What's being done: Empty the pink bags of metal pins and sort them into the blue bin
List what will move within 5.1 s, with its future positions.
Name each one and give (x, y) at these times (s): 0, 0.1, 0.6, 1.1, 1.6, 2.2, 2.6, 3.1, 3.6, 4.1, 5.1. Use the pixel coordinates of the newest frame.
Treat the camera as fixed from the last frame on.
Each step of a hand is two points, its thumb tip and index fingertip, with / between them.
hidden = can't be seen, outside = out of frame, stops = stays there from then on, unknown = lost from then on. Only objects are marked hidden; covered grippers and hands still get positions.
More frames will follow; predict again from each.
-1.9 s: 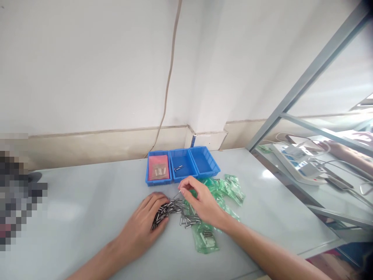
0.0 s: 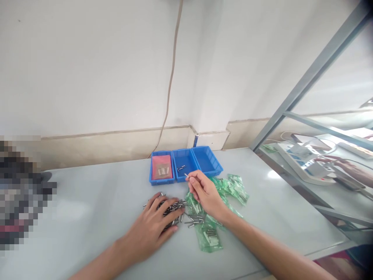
metal pin: (187, 177) (188, 173) (182, 184) (184, 177) (180, 185) (188, 178) (184, 190) (184, 180) (184, 179) (183, 189) hidden
left hand: (175, 224)/(185, 212) (174, 224)/(185, 212) (174, 225)/(183, 211) (173, 224)/(183, 211) (173, 224)/(182, 209) (174, 224)/(182, 209) (174, 226)/(181, 209) (174, 226)/(182, 209) (173, 225)/(182, 209) (172, 224)/(181, 210) (169, 216)/(176, 206)
right hand: (190, 177)/(188, 183) (191, 177)/(188, 179) (184, 184)/(186, 186) (186, 180)/(183, 184) (186, 187)/(183, 190) (187, 181)/(189, 184) (183, 188)/(188, 193) (185, 182)/(183, 189) (184, 182)/(187, 190) (183, 190)/(182, 189) (182, 195)/(182, 199)

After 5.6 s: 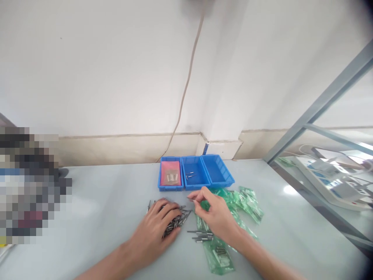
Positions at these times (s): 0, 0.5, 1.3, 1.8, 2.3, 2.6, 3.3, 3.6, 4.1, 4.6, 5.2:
metal pin: (191, 201) (200, 189) (197, 185) (192, 194) (200, 182) (195, 190) (196, 182) stops
metal pin: hidden hidden hidden hidden hidden hidden hidden hidden hidden (185, 207) (191, 201)
right hand: (196, 202)/(199, 206) (201, 187)/(197, 188) (199, 186)/(197, 195) (198, 194)/(196, 197) (202, 185)/(198, 189) (198, 192)/(200, 193) (199, 182)/(196, 183) (194, 193)/(193, 195) (189, 215)/(191, 216) (193, 207)/(190, 213) (194, 201)/(192, 204)

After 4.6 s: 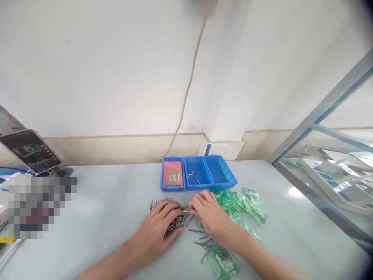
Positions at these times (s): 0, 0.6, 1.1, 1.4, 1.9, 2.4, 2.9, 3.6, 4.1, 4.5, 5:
metal pin: (187, 208) (193, 201) (200, 184) (201, 183) (196, 188) (197, 187) (199, 184) (195, 187) (197, 190) (191, 195) (193, 189)
left hand: (179, 226)/(185, 216) (179, 226)/(185, 215) (179, 226)/(185, 215) (180, 228)/(187, 213) (183, 232)/(196, 216) (182, 232)/(190, 211) (180, 230)/(195, 222) (182, 231)/(191, 223) stops
right hand: (195, 208)/(192, 214) (196, 202)/(194, 205) (203, 187)/(200, 191) (206, 187)/(202, 187) (201, 192)/(200, 194) (203, 188)/(199, 190) (203, 188)/(198, 191) (200, 191)/(197, 192) (200, 192)/(196, 194) (198, 197)/(196, 198) (198, 192)/(193, 196)

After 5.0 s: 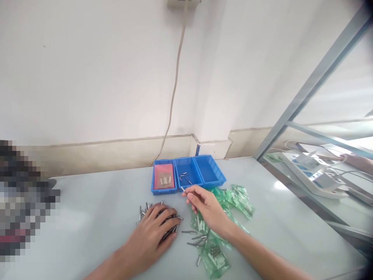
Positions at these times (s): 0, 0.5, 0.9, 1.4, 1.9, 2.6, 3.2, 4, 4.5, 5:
metal pin: (184, 190) (188, 184) (188, 193) hidden hidden hidden hidden hidden hidden hidden
metal pin: hidden hidden hidden (181, 215) (184, 199) (187, 190) (186, 192) (184, 190) (183, 198) (182, 193)
right hand: (188, 193)/(184, 197) (190, 188)/(193, 196) (187, 195)/(186, 193) (184, 212)/(186, 217) (189, 199)/(194, 204) (188, 191)/(186, 190) (188, 194)/(189, 197) (188, 191)/(186, 199) (185, 199)/(187, 200) (186, 194)/(186, 200)

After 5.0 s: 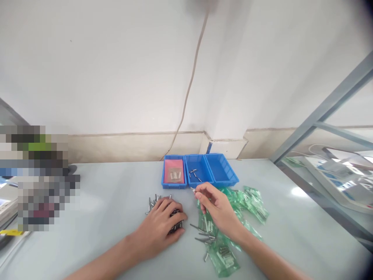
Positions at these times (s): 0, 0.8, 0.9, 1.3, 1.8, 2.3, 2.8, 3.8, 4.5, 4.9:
metal pin: (193, 189) (195, 189) (194, 188) (194, 186) (195, 191) (197, 182) (198, 186) (198, 183) (197, 185) (199, 182)
right hand: (197, 191)/(196, 196) (196, 191)/(198, 194) (197, 189)/(198, 194) (198, 188)/(197, 194) (195, 192)/(199, 195) (200, 185)/(197, 189) (198, 187)/(200, 192) (201, 185)/(198, 191) (200, 185)/(201, 196) (203, 183)/(204, 194)

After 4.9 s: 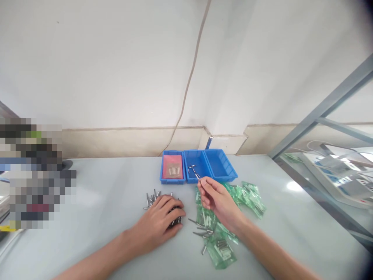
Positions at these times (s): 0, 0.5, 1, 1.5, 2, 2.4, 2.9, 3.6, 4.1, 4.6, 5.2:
metal pin: hidden hidden hidden hidden hidden hidden (188, 203) (196, 195) (196, 192) (192, 191) (197, 181)
left hand: (180, 221)/(185, 216) (180, 221)/(185, 216) (178, 217)/(184, 205) (180, 219)/(183, 199) (180, 219)/(184, 202) stops
right hand: (202, 179)/(202, 189) (204, 177)/(199, 183) (194, 220)/(198, 219) (194, 205)/(196, 211) (196, 203)/(198, 209) (196, 202)/(199, 207) (191, 205)/(194, 208) (195, 195)/(197, 201) (196, 190)/(198, 196) (194, 190)/(203, 195) (200, 182)/(197, 188)

